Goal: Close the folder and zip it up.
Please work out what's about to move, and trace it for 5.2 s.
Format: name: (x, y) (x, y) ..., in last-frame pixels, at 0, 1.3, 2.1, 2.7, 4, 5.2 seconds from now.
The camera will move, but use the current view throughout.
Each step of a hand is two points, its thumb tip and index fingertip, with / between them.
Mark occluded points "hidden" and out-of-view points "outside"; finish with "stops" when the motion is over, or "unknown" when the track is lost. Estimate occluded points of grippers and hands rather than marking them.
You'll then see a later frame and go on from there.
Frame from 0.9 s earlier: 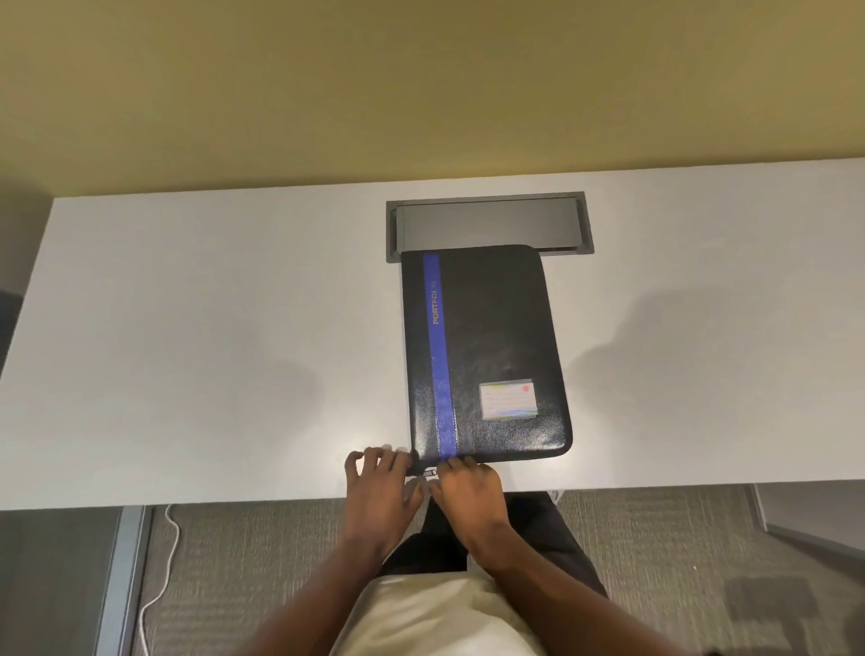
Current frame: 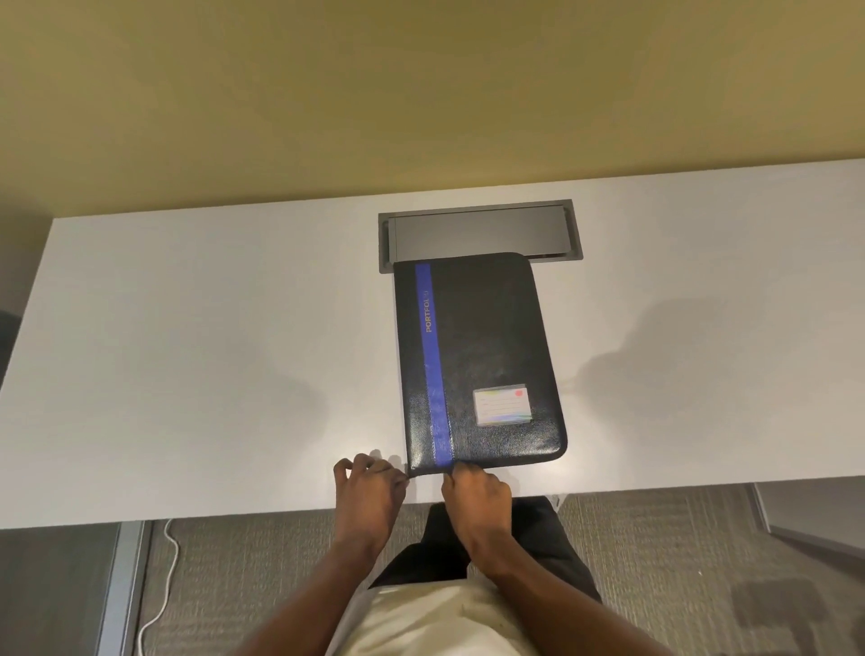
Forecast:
black zip portfolio folder with blue stripe: (476, 361) (475, 360) (476, 360) (478, 355) (474, 341) (474, 326)
left hand: (399, 478)/(401, 491) (526, 469)/(521, 385) (526, 469)/(513, 394) (516, 391)/(506, 344) (496, 258)/(486, 249) (504, 261)/(493, 245)
right hand: (453, 475)/(454, 478) (550, 463)/(549, 470) (565, 369)/(569, 369) (557, 333)/(561, 338) (542, 264)/(538, 254) (455, 244)/(451, 243)

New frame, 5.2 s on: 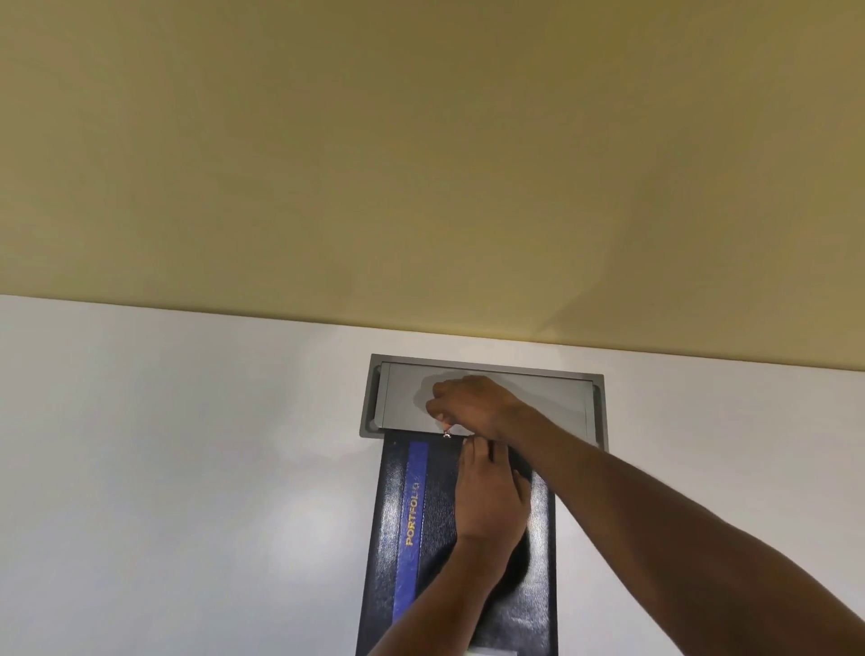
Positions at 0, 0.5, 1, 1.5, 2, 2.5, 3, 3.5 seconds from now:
black zip portfolio folder with blue stripe: (462, 555) (460, 563) (463, 591) (465, 622) (462, 621) (466, 616) (460, 569) (455, 503)
right hand: (458, 420)/(451, 420) (424, 422)/(409, 422) (438, 427)/(441, 388) (486, 551)/(510, 498) outside/(556, 621) outside/(550, 641) (529, 599)/(553, 566) (514, 531)/(539, 508)

